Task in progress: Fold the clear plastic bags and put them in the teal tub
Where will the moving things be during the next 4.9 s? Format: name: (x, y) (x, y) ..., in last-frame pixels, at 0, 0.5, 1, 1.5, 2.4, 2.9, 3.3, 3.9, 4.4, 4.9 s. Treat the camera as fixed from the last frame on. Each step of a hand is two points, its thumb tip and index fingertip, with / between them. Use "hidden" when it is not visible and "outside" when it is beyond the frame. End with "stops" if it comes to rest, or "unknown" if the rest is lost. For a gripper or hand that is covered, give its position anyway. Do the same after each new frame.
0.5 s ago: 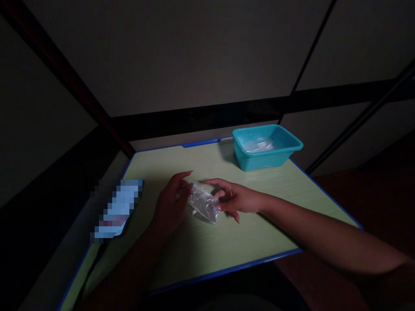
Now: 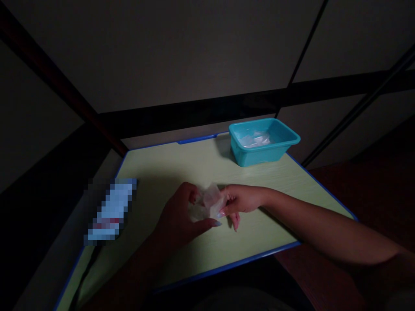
clear plastic bag: (207, 204) (203, 209) (205, 205) (202, 207) (205, 212) (204, 211) (207, 200) (214, 205) (215, 196) (215, 198)
left hand: (214, 217)/(200, 198) (211, 223)/(213, 221) (211, 223)/(199, 233) (189, 189)/(188, 195) (202, 210)/(209, 189) (200, 200)/(204, 184) (209, 206)/(208, 189) (212, 202)/(212, 209) (216, 209)/(210, 182) (228, 222)/(213, 194)
right hand: (218, 219)/(215, 216) (219, 220)/(216, 216) (216, 218)/(219, 215) (215, 213)/(206, 197) (219, 237)/(204, 228) (222, 240)/(217, 233) (225, 205)/(212, 202) (217, 188)/(217, 183) (222, 182)/(219, 176) (220, 193)/(214, 185)

